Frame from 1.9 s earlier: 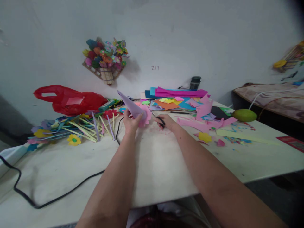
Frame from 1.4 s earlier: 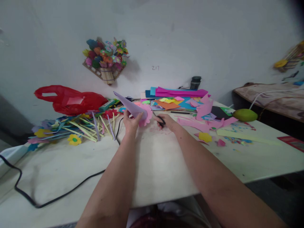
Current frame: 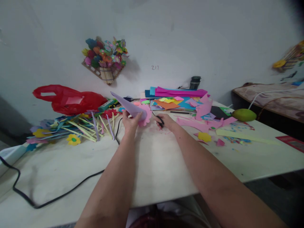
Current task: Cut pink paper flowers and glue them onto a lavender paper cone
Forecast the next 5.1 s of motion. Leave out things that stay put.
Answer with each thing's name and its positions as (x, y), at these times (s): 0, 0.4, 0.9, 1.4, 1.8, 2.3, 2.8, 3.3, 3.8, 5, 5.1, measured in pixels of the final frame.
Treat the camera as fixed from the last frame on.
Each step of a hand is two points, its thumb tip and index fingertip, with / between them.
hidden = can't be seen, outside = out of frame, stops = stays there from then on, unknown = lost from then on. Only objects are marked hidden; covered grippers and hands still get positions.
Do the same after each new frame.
lavender paper cone with pink scalloped base: (133, 110) (133, 109) (132, 109) (131, 109) (132, 109) (139, 111) (143, 114) (133, 109) (130, 109) stops
left hand: (141, 113)/(132, 110) (140, 113)/(130, 110) (139, 114)/(130, 109) (139, 114)/(129, 109) (139, 114)/(129, 108) (142, 119)/(137, 109) (149, 122)/(141, 112) (142, 113)/(132, 110) (139, 111)/(129, 110) stops

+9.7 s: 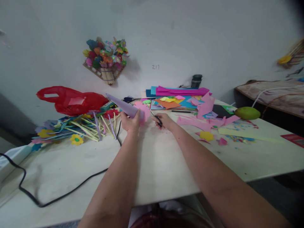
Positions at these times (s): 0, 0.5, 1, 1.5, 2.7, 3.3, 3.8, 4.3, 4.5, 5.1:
lavender paper cone with pink scalloped base: (129, 109) (127, 109) (128, 109) (128, 109) (129, 109) (130, 110) (140, 113) (140, 111) (139, 110) (128, 108)
left hand: (139, 111)/(129, 112) (138, 111)/(128, 112) (138, 112)/(128, 110) (138, 112)/(128, 111) (138, 112)/(129, 108) (139, 113)/(128, 108) (144, 119)/(139, 113) (149, 116)/(138, 113) (146, 116)/(137, 114) (137, 110)/(126, 111)
right hand: (151, 118)/(154, 120) (152, 118)/(155, 121) (152, 119)/(155, 122) (151, 121)/(155, 122) (154, 120)/(157, 122) (156, 117)/(160, 120) (156, 116)/(158, 120) (155, 115)/(159, 119) (155, 115)/(159, 119) (153, 118)/(157, 122)

